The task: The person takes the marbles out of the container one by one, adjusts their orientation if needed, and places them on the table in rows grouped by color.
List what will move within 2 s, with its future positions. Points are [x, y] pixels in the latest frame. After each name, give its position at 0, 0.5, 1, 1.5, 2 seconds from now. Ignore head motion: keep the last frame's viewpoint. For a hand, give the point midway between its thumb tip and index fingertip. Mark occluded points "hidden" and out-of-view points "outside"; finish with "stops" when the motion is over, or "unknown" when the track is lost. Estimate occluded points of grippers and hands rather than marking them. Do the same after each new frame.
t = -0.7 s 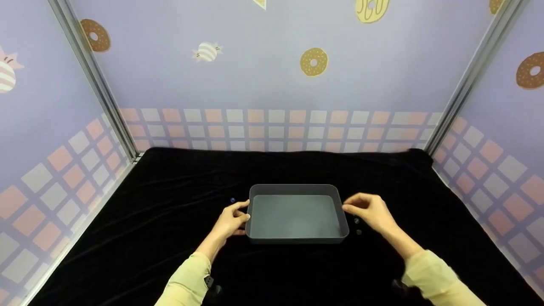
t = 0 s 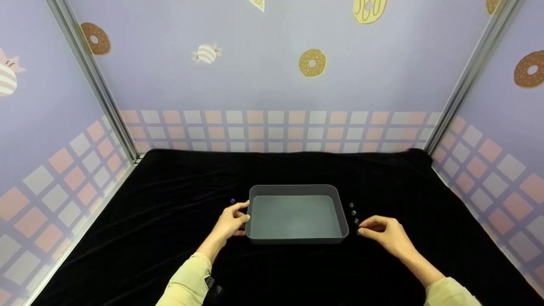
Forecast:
right hand: [356, 225] [357, 233] [357, 238] stops

